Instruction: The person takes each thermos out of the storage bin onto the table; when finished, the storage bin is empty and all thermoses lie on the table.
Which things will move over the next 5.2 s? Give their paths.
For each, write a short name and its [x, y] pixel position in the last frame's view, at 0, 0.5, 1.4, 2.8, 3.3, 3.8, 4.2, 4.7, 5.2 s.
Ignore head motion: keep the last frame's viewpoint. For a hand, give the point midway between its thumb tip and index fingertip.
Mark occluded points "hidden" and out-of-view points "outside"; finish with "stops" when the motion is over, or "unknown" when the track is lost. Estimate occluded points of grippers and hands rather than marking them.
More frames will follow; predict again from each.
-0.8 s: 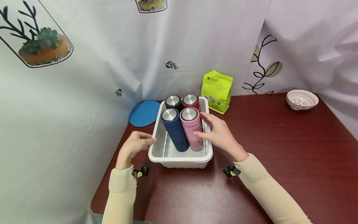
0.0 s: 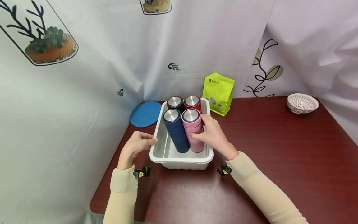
pink thermos: [194, 131] [193, 132] [193, 127] [229, 105] [235, 103] [233, 105] [232, 109] [229, 113] [229, 113]
right hand: [190, 126] [190, 125] [191, 123] [229, 99] [236, 98] [233, 98] [232, 102] [229, 106] [229, 106]

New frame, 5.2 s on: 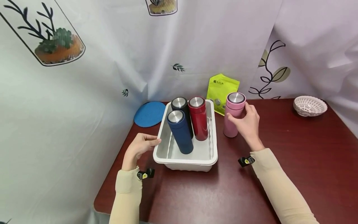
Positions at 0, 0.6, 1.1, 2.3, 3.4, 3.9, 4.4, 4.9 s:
right hand: [234, 107] [236, 108] [242, 107] [210, 110] [195, 113] [196, 112] [201, 112] [203, 112]

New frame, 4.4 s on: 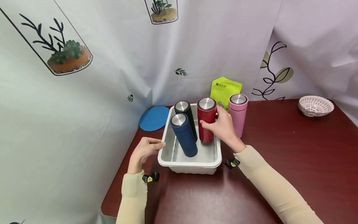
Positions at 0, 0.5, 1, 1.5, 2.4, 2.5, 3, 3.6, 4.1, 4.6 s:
red thermos: [206, 121] [207, 120] [210, 116] [220, 112] [240, 114] [241, 115] [247, 118] [254, 120] [258, 118] [259, 117]
right hand: [203, 114] [204, 114] [208, 112] [220, 109] [245, 111] [246, 111] [251, 114] [258, 115] [263, 112] [264, 110]

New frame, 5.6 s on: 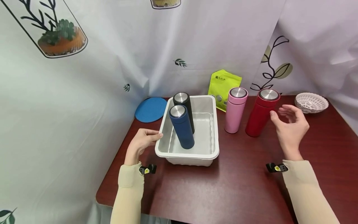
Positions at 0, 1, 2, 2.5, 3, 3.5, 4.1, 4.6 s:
right hand: [279, 107] [245, 113] [214, 113] [202, 115] [192, 119] [186, 120] [181, 121] [180, 123]

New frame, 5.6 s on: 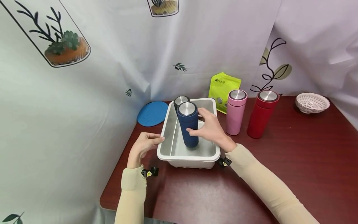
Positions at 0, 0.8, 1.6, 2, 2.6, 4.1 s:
blue thermos: [189, 125] [198, 116] [216, 112] [227, 112] [244, 109] [257, 116]
right hand: [186, 121] [198, 113] [221, 111] [233, 111] [251, 105] [262, 111]

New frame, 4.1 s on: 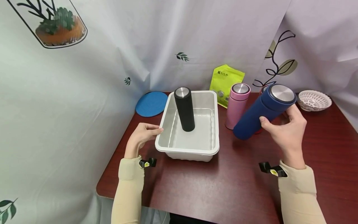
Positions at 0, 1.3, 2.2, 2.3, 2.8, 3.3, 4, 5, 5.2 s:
blue thermos: [262, 113] [269, 119] [288, 118] [289, 117] [294, 114] [294, 114] [297, 111] stops
right hand: [268, 108] [278, 113] [294, 112] [295, 112] [299, 109] [301, 107] [307, 113] [288, 115] [278, 115]

